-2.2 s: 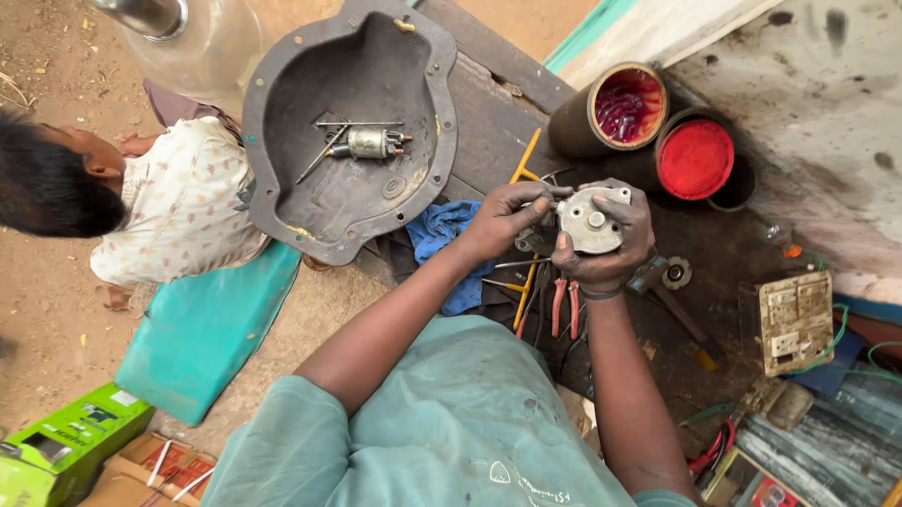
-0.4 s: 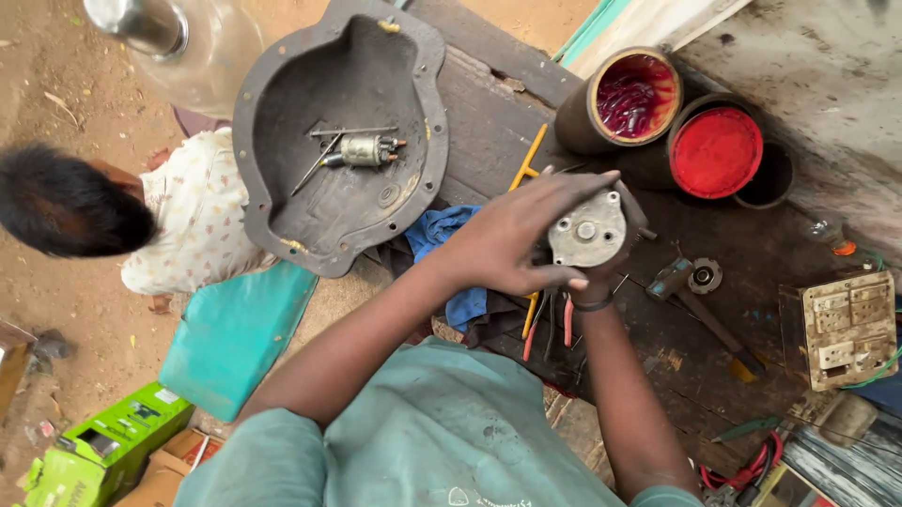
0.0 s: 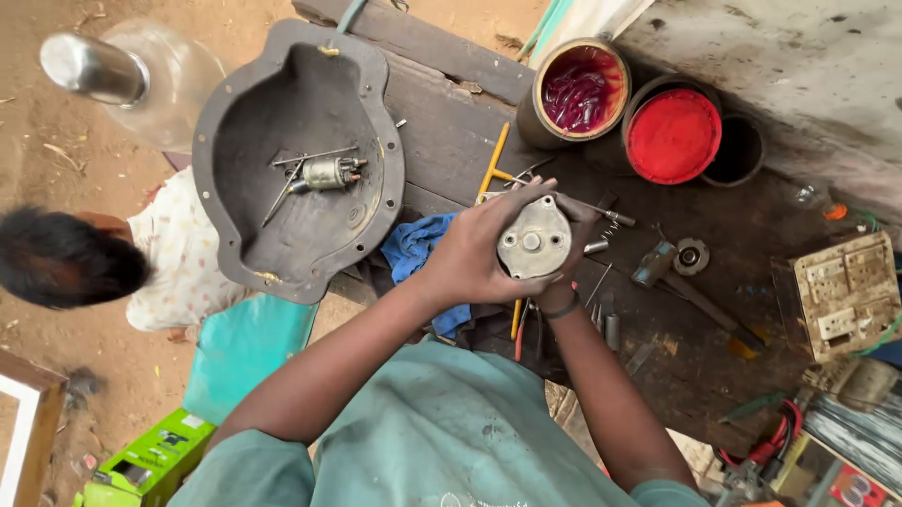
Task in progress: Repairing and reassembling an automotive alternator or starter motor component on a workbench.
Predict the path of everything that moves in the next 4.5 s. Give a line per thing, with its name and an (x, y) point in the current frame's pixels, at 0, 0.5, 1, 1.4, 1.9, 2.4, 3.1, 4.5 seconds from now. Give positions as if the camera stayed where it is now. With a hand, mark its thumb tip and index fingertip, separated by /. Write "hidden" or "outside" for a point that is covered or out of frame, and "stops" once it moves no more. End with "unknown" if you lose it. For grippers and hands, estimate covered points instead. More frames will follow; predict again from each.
starter motor with silver end cap: (534, 239) (520, 236) (529, 244) (530, 238) (498, 222) (489, 222) (488, 222) (509, 222)
left hand: (543, 280)/(546, 178) (549, 270)/(535, 181) (553, 278)/(529, 190) (555, 280)/(529, 186) (486, 249)/(479, 214) (465, 247)/(470, 231) (466, 245)/(464, 231) (475, 246)/(466, 242)
right hand: (525, 226)/(562, 205) (523, 250)/(543, 209) (527, 254)/(558, 202) (537, 281)/(591, 210) (465, 263)/(513, 178) (480, 242)/(496, 187) (472, 245)/(497, 189) (483, 247)/(512, 194)

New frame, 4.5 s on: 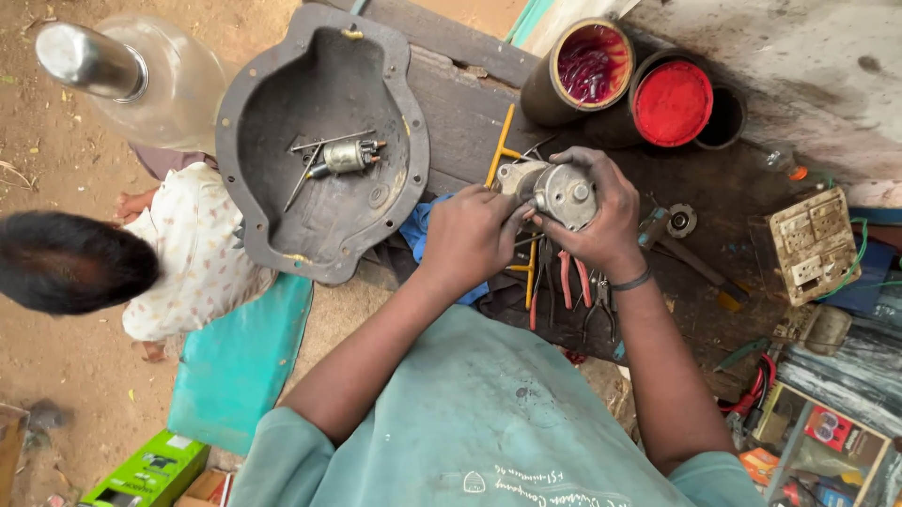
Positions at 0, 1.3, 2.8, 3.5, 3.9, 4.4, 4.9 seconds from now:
long steel through bolt: (602, 272) (602, 272) hidden (713, 233) (673, 205) (620, 173) (626, 164)
left hand: (519, 217)/(511, 214) (596, 218)/(571, 142) (567, 239)/(563, 169) (576, 252)/(540, 147) (575, 223)/(553, 138) (536, 230)/(529, 161) (512, 220)/(518, 163)
right hand: (529, 217)/(560, 162) (529, 199)/(555, 169) (617, 238)/(635, 229) (669, 212)/(657, 210) (608, 189)/(607, 185) (583, 184)/(592, 178) (536, 240)/(553, 147)

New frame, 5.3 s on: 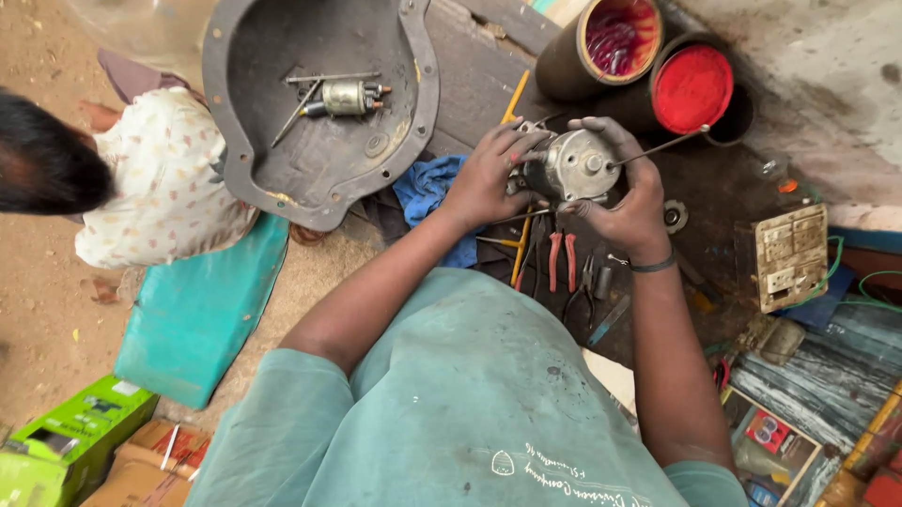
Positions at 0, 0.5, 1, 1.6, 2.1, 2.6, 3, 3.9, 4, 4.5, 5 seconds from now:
long steel through bolt: (658, 148) (658, 170) (658, 170) (663, 169) (651, 177) (665, 157) stops
long steel through bolt: (296, 114) (296, 114) (296, 114) (296, 114) (296, 114) (296, 114) (296, 114) (358, 162) (390, 249) (602, 201) (610, 185)
left hand: (535, 201)/(544, 134) (532, 200)/(545, 141) (533, 196)/(543, 136) (532, 184)/(543, 137) (549, 200)/(560, 135) (559, 194)/(552, 138) (408, 153)/(419, 131) (344, 206)/(337, 197) (405, 249)/(406, 239) (541, 215)/(546, 192) (544, 200)/(550, 177)
right hand: (555, 209)/(590, 121) (549, 202)/(602, 127) (547, 199)/(606, 124) (531, 174)/(588, 134) (538, 190)/(607, 129) (545, 178)/(614, 126) (604, 239)/(649, 215) (528, 256)/(521, 239) (512, 262)/(508, 218) (644, 201)/(673, 198) (659, 184)/(676, 200)

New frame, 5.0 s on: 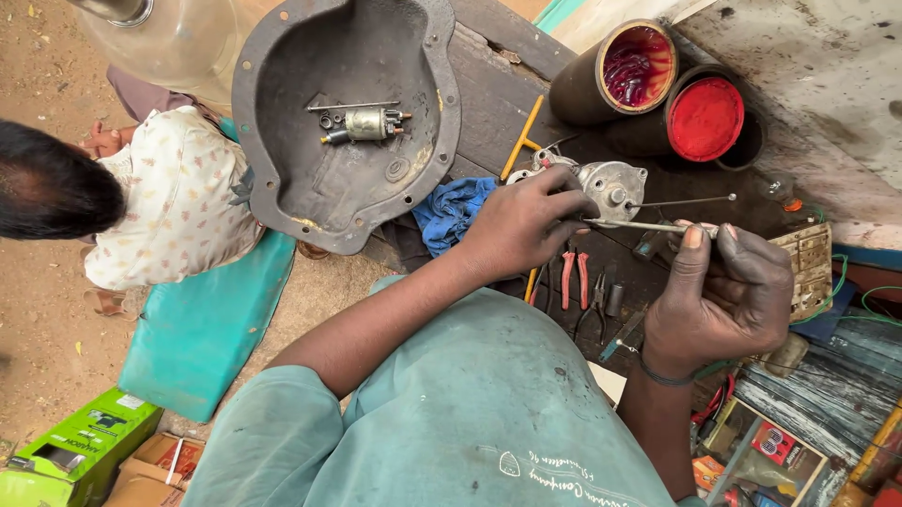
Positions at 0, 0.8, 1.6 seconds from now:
long steel through bolt: (651, 225) (564, 209) (558, 206)
left hand: (580, 234)/(587, 213) (536, 224)/(548, 222) (523, 229)/(533, 200)
right hand: (702, 226)/(719, 243) (583, 220)/(593, 213) (577, 216)/(587, 212)

